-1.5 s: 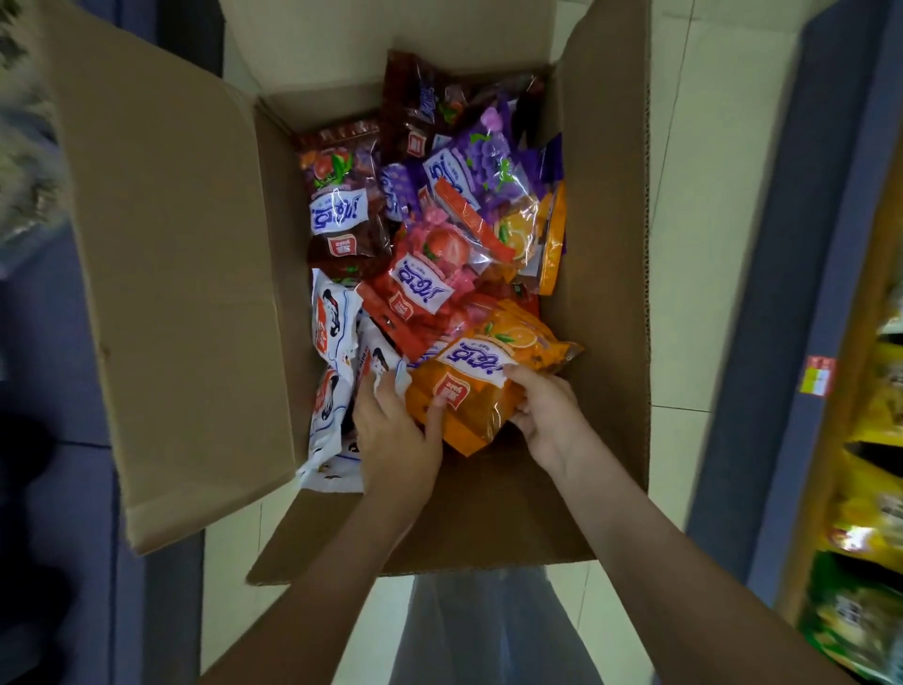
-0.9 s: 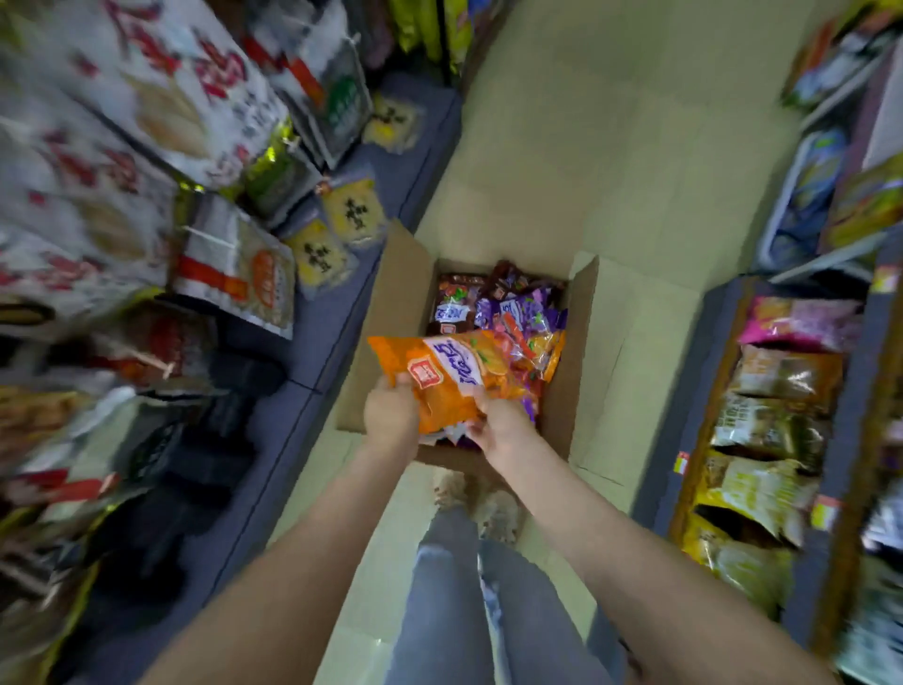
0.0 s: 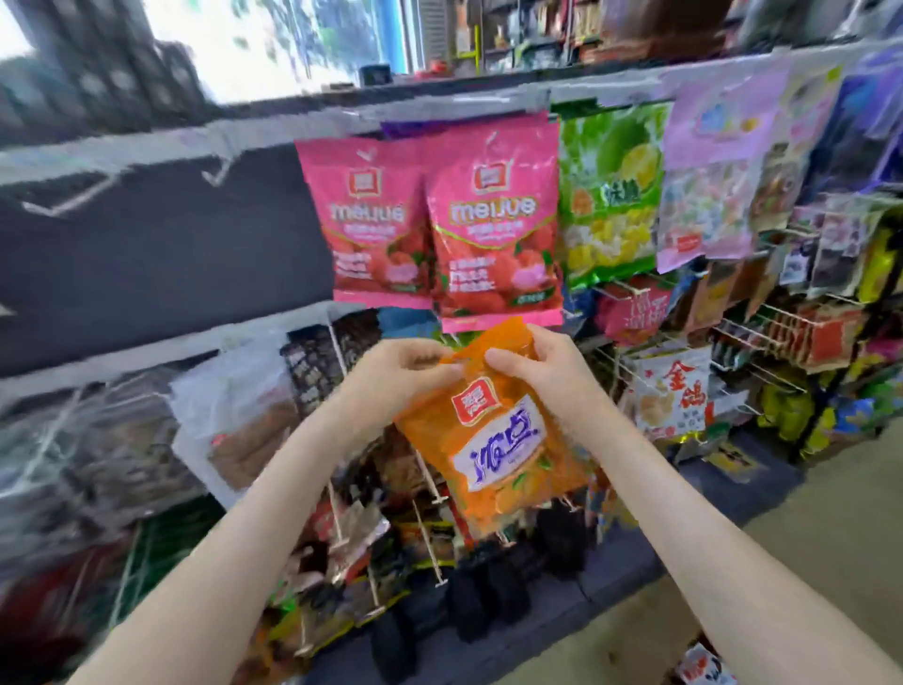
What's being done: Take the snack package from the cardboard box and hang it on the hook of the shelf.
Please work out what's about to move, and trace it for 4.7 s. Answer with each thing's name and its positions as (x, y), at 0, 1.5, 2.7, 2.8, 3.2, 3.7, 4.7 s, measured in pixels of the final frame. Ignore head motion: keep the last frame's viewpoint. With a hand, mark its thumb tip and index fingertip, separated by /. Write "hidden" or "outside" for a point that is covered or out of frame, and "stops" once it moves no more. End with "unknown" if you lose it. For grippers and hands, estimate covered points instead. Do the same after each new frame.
orange candy bag: (494, 435) (290, 278) (263, 253) stops
left hand: (468, 373)/(470, 375) (168, 175)/(180, 192) (525, 405)/(526, 359) (618, 436)/(616, 394) outside/(872, 594) outside outside
right hand: (485, 356)/(482, 353) (243, 170)/(269, 162) (542, 398)/(535, 344) (638, 429)/(631, 377) outside outside outside

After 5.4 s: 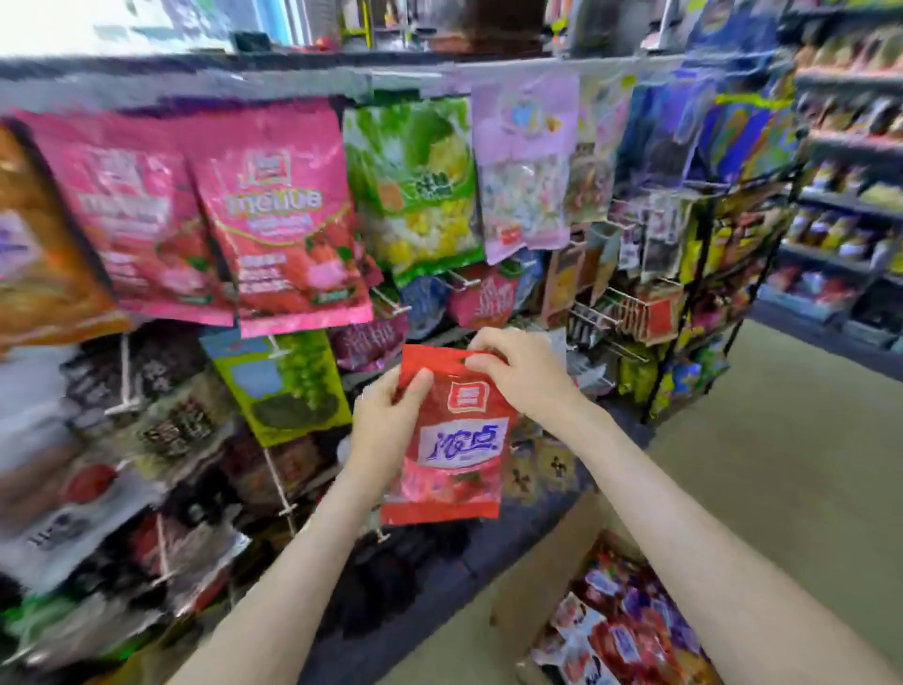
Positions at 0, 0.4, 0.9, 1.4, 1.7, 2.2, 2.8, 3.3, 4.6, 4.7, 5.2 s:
red strawberry candy bag with white label: (454, 438) (231, 352) (19, 304) outside outside outside hidden hidden hidden hidden hidden
red strawberry candy bag with white label: (625, 643) (625, 643) (625, 643) (625, 643) (625, 643) (625, 643) (625, 643) (625, 643) (669, 584) (684, 562) (627, 518)
left hand: (433, 370)/(436, 388) (115, 252)/(154, 262) outside outside outside (11, 261)/outside (510, 398)/(509, 362) (660, 552)/(656, 530) (644, 589)/(653, 607) (655, 569)/(664, 575) (622, 495)/(612, 500)
right hand: (463, 359)/(465, 364) (171, 241)/(183, 236) outside outside outside/(3, 173) outside/(25, 176) (503, 372)/(507, 337) (710, 577)/(709, 562) (680, 589)/(683, 589) (695, 574)/(697, 571) (641, 497)/(674, 471)

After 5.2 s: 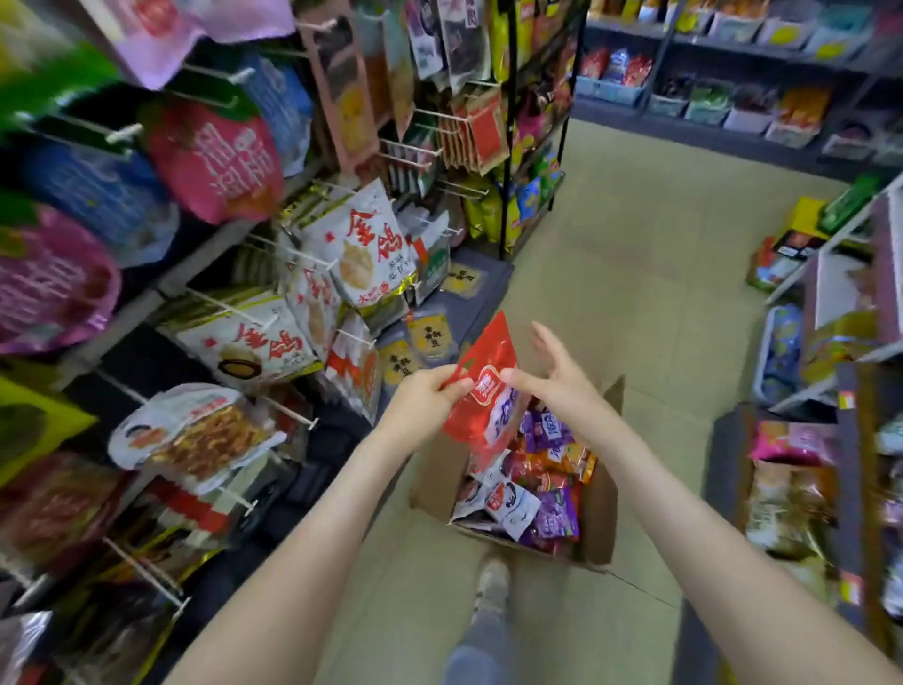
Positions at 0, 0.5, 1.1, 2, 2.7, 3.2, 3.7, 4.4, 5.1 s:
red strawberry candy bag with white label: (490, 398) outside hidden hidden hidden hidden hidden hidden hidden
left hand: (477, 378)/(470, 383) outside unknown
right hand: (498, 370)/(529, 322) outside unknown

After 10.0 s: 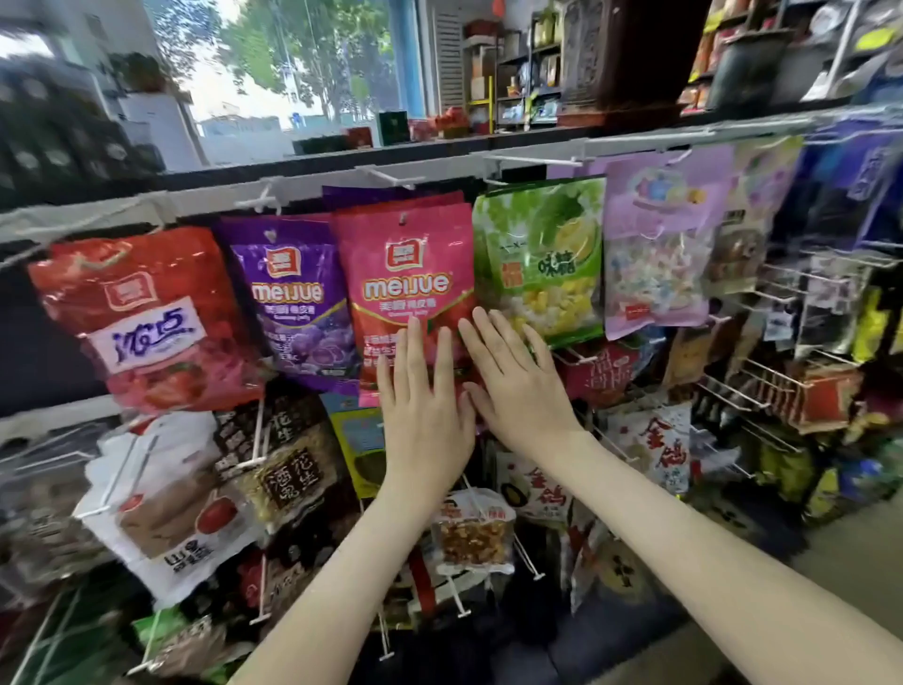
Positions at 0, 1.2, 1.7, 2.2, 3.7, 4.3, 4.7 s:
red Meijue strawberry gummy bag: hidden outside outside outside (444, 407) (300, 344) (301, 333)
left hand: (458, 392)/(441, 332) outside outside outside (431, 398)/(433, 384) (264, 306)/(211, 278) (267, 294)/(204, 227)
right hand: (473, 375)/(471, 321) outside outside outside (459, 376)/(459, 352) (305, 298)/(330, 254) (304, 287)/(276, 230)

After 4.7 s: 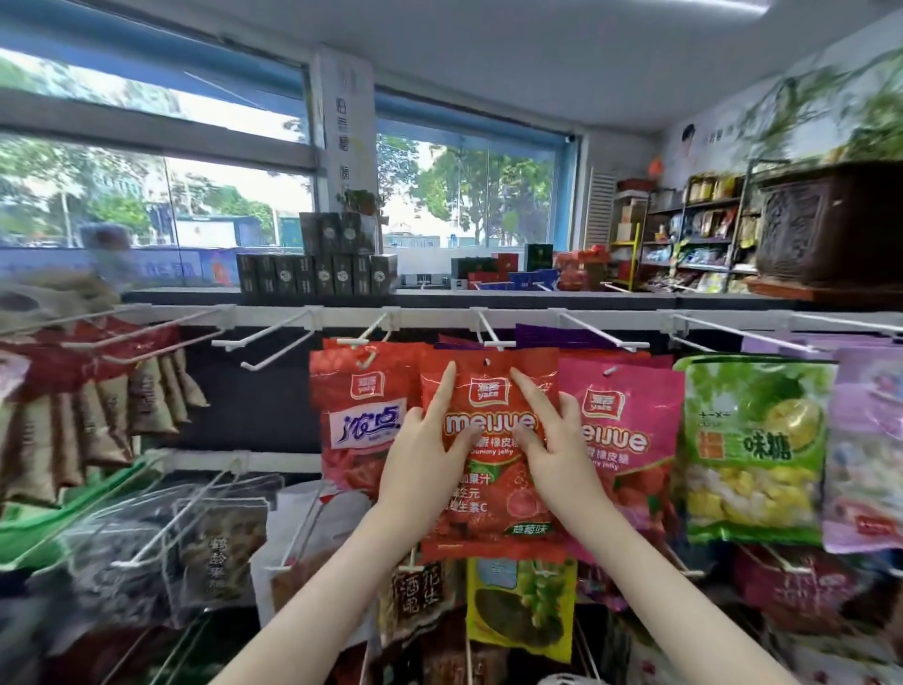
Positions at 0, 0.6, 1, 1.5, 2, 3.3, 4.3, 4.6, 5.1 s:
red Meijue strawberry gummy bag: (491, 455) (495, 461) (500, 451) (491, 451) (496, 456) (483, 430) hidden hidden hidden
left hand: (481, 417)/(451, 353) (482, 429)/(444, 369) (489, 413)/(461, 356) (476, 414)/(466, 356) (474, 412)/(473, 363) (476, 471)/(466, 387) outside outside outside
right hand: (511, 417)/(506, 366) (518, 428)/(519, 373) (529, 413)/(512, 363) (524, 420)/(507, 353) (527, 412)/(521, 351) (507, 439)/(520, 374) outside outside outside

